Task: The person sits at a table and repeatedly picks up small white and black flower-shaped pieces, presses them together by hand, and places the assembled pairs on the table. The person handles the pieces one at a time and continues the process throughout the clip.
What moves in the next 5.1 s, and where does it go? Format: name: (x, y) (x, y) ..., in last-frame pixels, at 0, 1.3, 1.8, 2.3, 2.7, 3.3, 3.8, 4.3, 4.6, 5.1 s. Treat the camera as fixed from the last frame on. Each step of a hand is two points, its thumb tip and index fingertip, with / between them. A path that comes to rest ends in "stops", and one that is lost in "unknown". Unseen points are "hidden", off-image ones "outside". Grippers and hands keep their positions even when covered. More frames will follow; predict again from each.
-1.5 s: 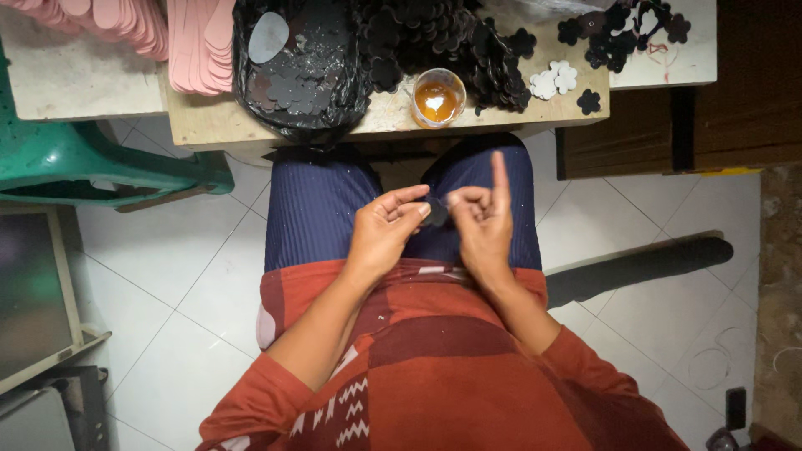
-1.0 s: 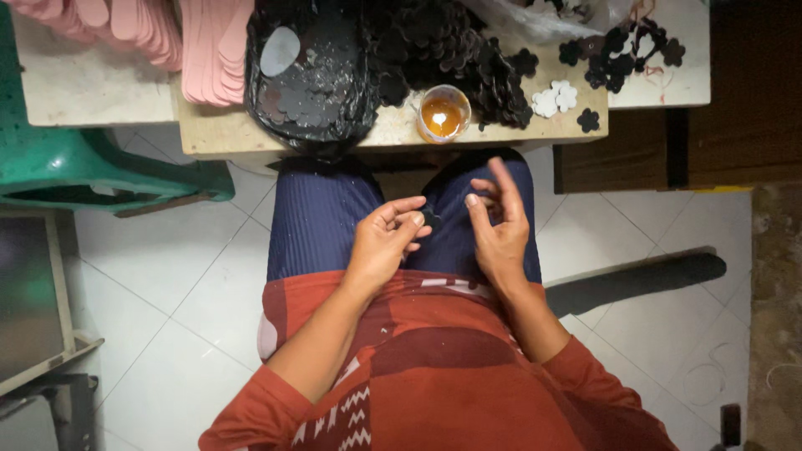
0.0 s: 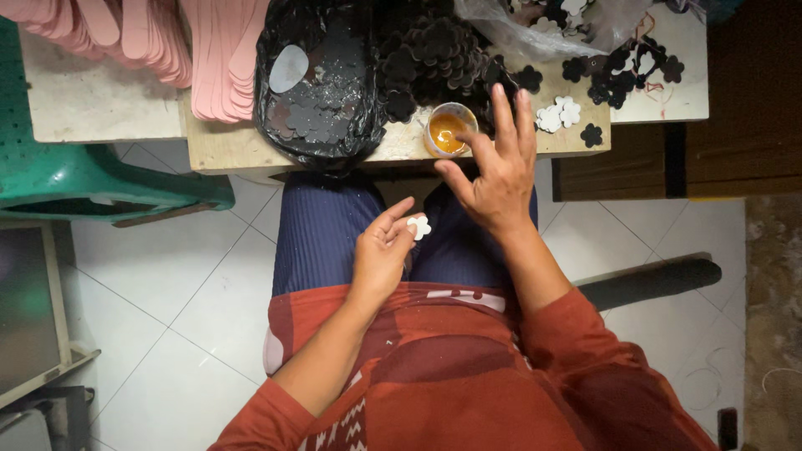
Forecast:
black-and-white flower cutout: (419, 227) (427, 224) (429, 231) (426, 231) (437, 240) (438, 223) (428, 220) (427, 222) (432, 226) (434, 239)
dark brown flower cutout: hidden hidden hidden hidden hidden hidden hidden (362, 186) (388, 217) (410, 237)
left hand: (413, 226)/(411, 200) (416, 224)/(409, 193) (415, 227)/(403, 193) (411, 225)/(398, 195) (425, 236)/(416, 204) (360, 184)/(364, 171) (308, 116)/(304, 107) (351, 193)/(356, 188) (388, 222)/(384, 213) (404, 234)/(409, 218)
right hand: (437, 162)/(461, 140) (450, 248)/(436, 231) (451, 251)/(435, 234) (474, 255)/(461, 238) (451, 241)/(465, 199) (449, 230)/(466, 192) (440, 227)/(454, 191) (438, 228)/(456, 191) (446, 235)/(462, 193) (451, 244)/(463, 201)

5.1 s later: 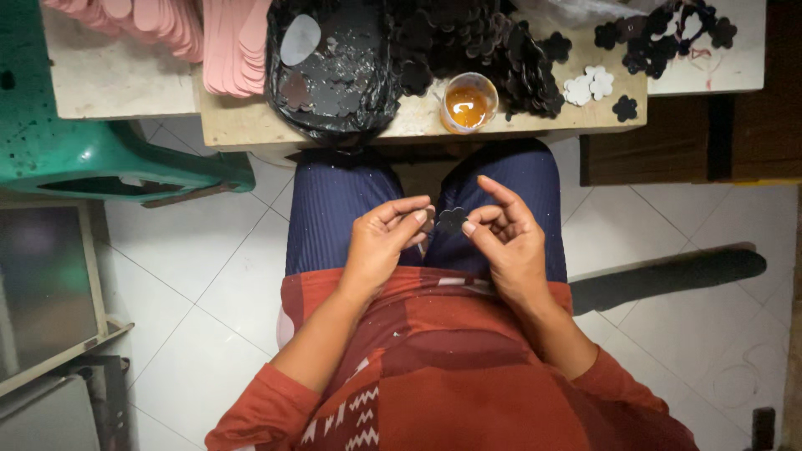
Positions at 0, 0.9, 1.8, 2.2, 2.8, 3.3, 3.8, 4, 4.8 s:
black-and-white flower cutout: (451, 220) (440, 241) (442, 243) (439, 238) (443, 232) (443, 234) (447, 226) (445, 228) (445, 221)
dark brown flower cutout: (426, 219) (432, 242) (440, 244) (438, 239) (442, 233) (442, 235) (446, 227) (444, 229) (445, 223)
left hand: (420, 215)/(426, 199) (415, 210)/(427, 205) (439, 242)/(426, 207) (435, 236)/(419, 193) (436, 230)/(409, 183) (438, 232)/(409, 183) (442, 240)/(413, 184) (441, 240)/(417, 187) (436, 229)/(424, 187)
right hand: (468, 226)/(483, 181) (457, 243)/(470, 187) (456, 244)/(473, 186) (479, 221)/(517, 167) (457, 233)/(483, 180) (455, 231)/(473, 182) (459, 230)/(481, 176) (457, 229)/(479, 178) (462, 222)/(479, 173)

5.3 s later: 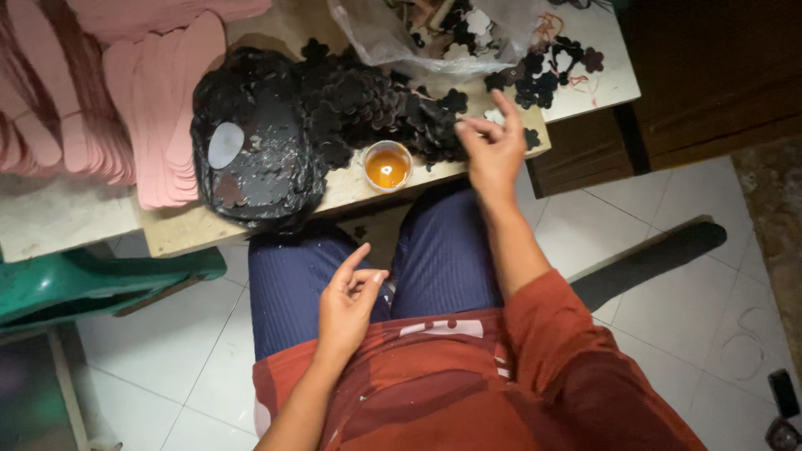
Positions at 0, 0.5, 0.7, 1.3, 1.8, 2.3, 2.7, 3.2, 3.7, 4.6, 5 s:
black-and-white flower cutout: (501, 124) (501, 124) (502, 125) (429, 248) (384, 268) (385, 269) (384, 271) (384, 272) (398, 280) (383, 254) (381, 252)
left hand: (378, 276)/(366, 247) (375, 273)/(365, 246) (373, 273)/(363, 247) (412, 283)/(395, 246) (378, 265)/(386, 249) (374, 267)/(390, 255) (372, 267)/(388, 256) (370, 267)/(388, 259) (386, 270)/(407, 272) (273, 194)/(255, 173) (258, 170)/(251, 168)
right hand: (460, 126)/(497, 91) (513, 130)/(556, 82) (505, 132)/(542, 75) (450, 251)/(489, 234) (410, 280)/(399, 261) (405, 280)/(387, 268) (403, 288)/(381, 271) (423, 279)/(407, 274) (412, 274)/(411, 235) (408, 252)/(407, 219) (405, 251)/(404, 218)

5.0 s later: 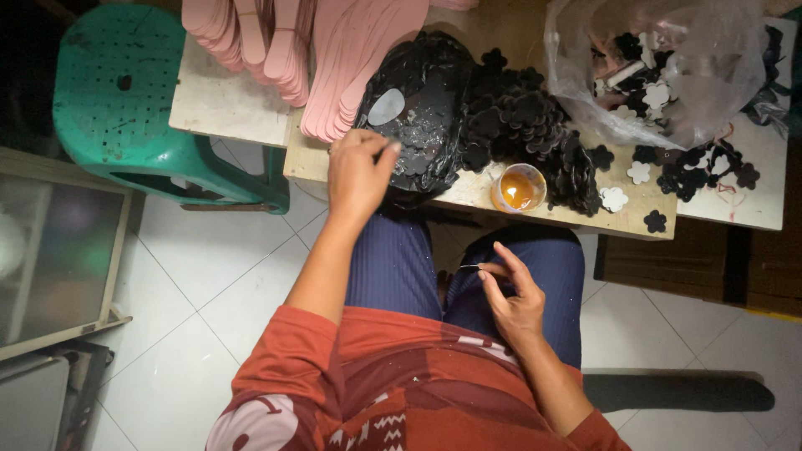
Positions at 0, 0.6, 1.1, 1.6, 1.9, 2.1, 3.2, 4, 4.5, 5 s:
black-and-white flower cutout: (470, 266) (474, 265) (475, 266) (468, 291) (464, 300) (462, 306) (455, 308) (454, 300) stops
dark brown flower cutout: hidden (387, 144) (419, 266) (448, 291) (448, 300) (451, 307) (452, 308) (452, 298) stops
left hand: (397, 145)/(389, 141) (387, 141)/(401, 146) (430, 266)/(423, 254) (443, 285)/(457, 275) (441, 278)/(460, 283) (442, 275)/(463, 288) (448, 286)/(456, 275) (452, 298)/(452, 268) stops
right hand: (483, 275)/(499, 245) (488, 272)/(505, 243) (487, 276)/(509, 244) (486, 299)/(508, 258) (484, 301)/(501, 260) (479, 306)/(495, 262) (471, 307)/(488, 265) (473, 305)/(490, 266) stops

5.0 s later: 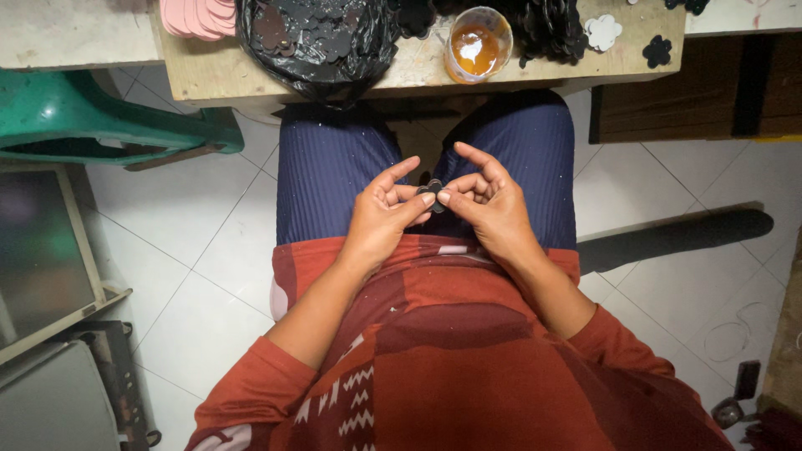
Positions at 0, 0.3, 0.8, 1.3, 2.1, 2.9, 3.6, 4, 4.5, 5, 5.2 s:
black-and-white flower cutout: (434, 195) (433, 196) (435, 198) (433, 196) (431, 193) (535, 11) hidden hidden hidden hidden hidden
dark brown flower cutout: (432, 197) (432, 197) (434, 199) (432, 197) (431, 194) (534, 13) hidden hidden hidden hidden hidden
black-and-white flower cutout: outside outside outside outside outside outside outside (637, 39) (485, 182) (456, 181) (446, 181)
left hand: (428, 196)/(416, 160) (428, 197)/(418, 162) (430, 198)/(424, 164) (427, 195)/(419, 162) (425, 197)/(418, 161) (402, 171)/(405, 149) (401, 170)/(404, 150) (423, 176)/(420, 147) (477, 196)/(472, 142) (444, 186)/(439, 146) (443, 182)/(437, 146)
right hand: (446, 195)/(460, 148) (445, 196)/(458, 148) (443, 196)/(456, 146) (452, 193)/(465, 147) (443, 195)/(454, 148) (545, 10)/outside outside (632, 55)/(775, 13) (496, 198)/(599, 171) (458, 220)/(518, 132) (466, 246)/(522, 165)

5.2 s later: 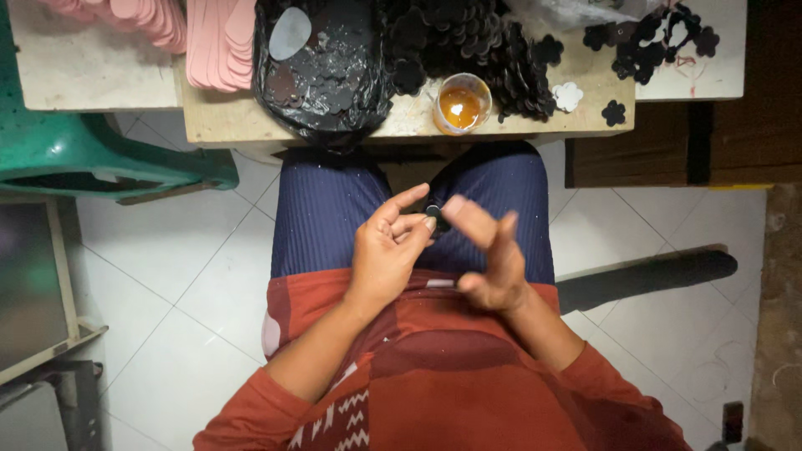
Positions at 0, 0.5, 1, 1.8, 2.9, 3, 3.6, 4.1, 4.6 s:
black-and-white flower cutout: (435, 220) (438, 217) (418, 221) (414, 208) (423, 206) (422, 206) (424, 211) (428, 210) (447, 227)
left hand: (432, 222)/(427, 189) (428, 219)/(435, 207) (416, 219)/(414, 197) (406, 208)/(404, 183) (408, 209)/(403, 177) (409, 210)/(404, 177) (411, 214)/(403, 179) (411, 210)/(400, 177) (430, 224)/(426, 190)
right hand: (454, 281)/(503, 207) (481, 180)/(492, 150) (437, 138)/(459, 112) (447, 136)/(474, 109) (451, 224)/(437, 207) (446, 224)/(433, 208) (449, 222)/(435, 208) (501, 228)/(495, 222) (462, 225)/(472, 178)

